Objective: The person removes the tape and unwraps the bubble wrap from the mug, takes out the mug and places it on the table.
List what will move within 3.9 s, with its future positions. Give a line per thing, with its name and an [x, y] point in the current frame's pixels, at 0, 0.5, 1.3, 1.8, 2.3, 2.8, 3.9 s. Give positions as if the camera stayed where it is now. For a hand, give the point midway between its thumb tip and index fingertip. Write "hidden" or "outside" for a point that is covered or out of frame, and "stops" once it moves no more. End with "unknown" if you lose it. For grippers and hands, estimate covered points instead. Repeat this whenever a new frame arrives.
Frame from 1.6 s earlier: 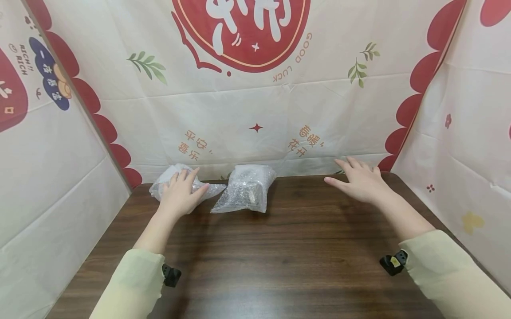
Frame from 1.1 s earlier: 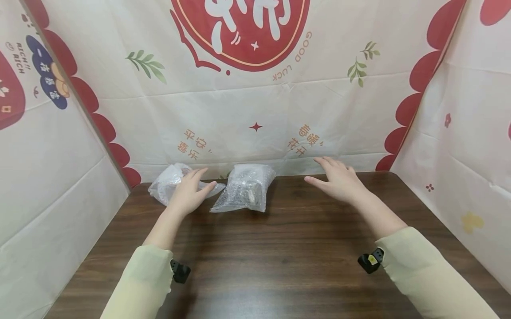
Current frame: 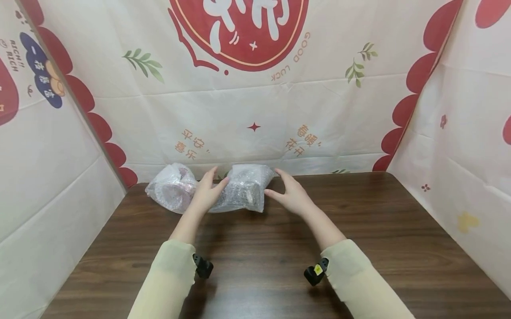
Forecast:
bubble wrap sheet: [245, 189] [246, 188] [246, 187] [247, 187] [247, 186] [248, 186] [257, 185]
left hand: [230, 172] [237, 172] [244, 178] [244, 178] [245, 177] [246, 179] [256, 181]
right hand: [278, 180] [269, 185] [265, 188] [265, 188] [265, 188] [267, 188] [277, 188]

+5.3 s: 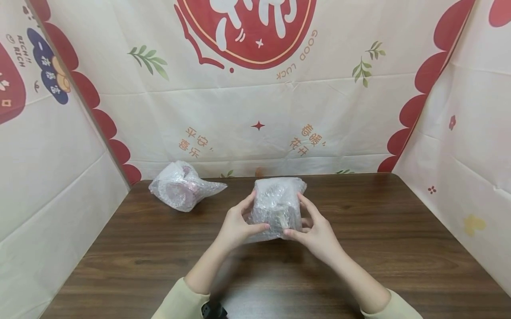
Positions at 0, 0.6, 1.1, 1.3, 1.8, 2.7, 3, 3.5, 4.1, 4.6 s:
bubble wrap sheet: [277, 207] [279, 218] [280, 223] [281, 224] [280, 226] [279, 228] stops
cream ceramic mug: [277, 211] [280, 222] stops
left hand: [271, 208] [273, 218] [274, 223] [275, 223] [273, 219] [271, 208] stops
right hand: [298, 212] [301, 223] [302, 228] [303, 229] [305, 226] [298, 221] [288, 225] stops

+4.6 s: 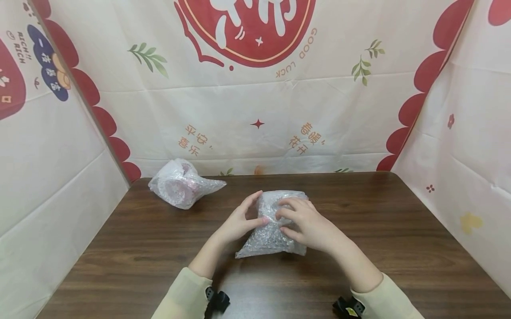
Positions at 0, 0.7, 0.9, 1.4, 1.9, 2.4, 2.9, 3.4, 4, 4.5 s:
right hand: [287, 226] [291, 227] [294, 227] [291, 228] [291, 227] [295, 220] [295, 218] [299, 213] stops

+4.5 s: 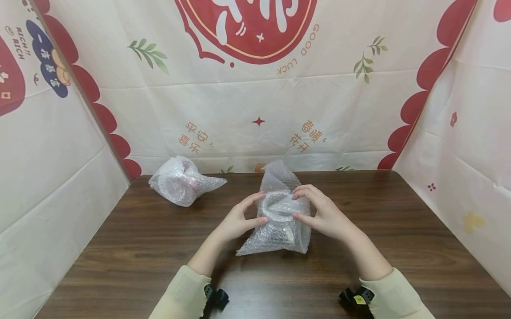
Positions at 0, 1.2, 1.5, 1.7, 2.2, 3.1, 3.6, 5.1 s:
bubble wrap sheet: [280, 219] [281, 219] [284, 218] [284, 218] [288, 219] [290, 222] stops
right hand: [301, 208] [312, 199] [319, 195] [323, 193] [340, 192] [342, 211] [341, 215] [318, 203]

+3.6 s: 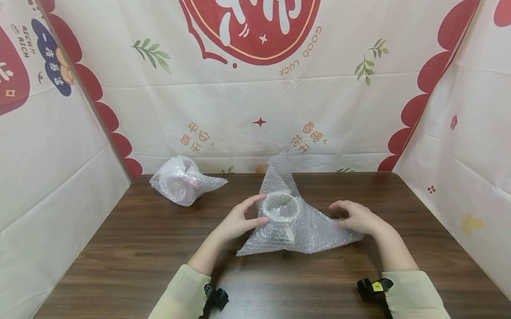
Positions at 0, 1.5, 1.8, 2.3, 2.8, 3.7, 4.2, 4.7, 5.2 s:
bubble wrap sheet: [292, 223] [293, 224] [294, 224] [296, 226] [296, 228] [295, 233] [294, 239] [295, 243] [295, 244]
right hand: [341, 216] [319, 204] [321, 200] [330, 198] [329, 200] [321, 211] [312, 223] [305, 223] [304, 223]

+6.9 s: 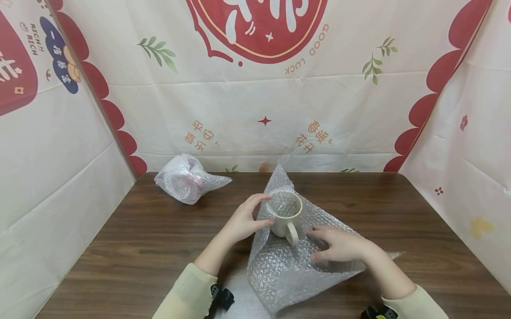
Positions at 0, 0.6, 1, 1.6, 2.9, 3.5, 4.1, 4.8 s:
bubble wrap sheet: [299, 253] [304, 254] [307, 252] [309, 250] [312, 248] [313, 248] [310, 246] [306, 244]
right hand: [317, 244] [318, 243] [318, 239] [332, 241] unknown

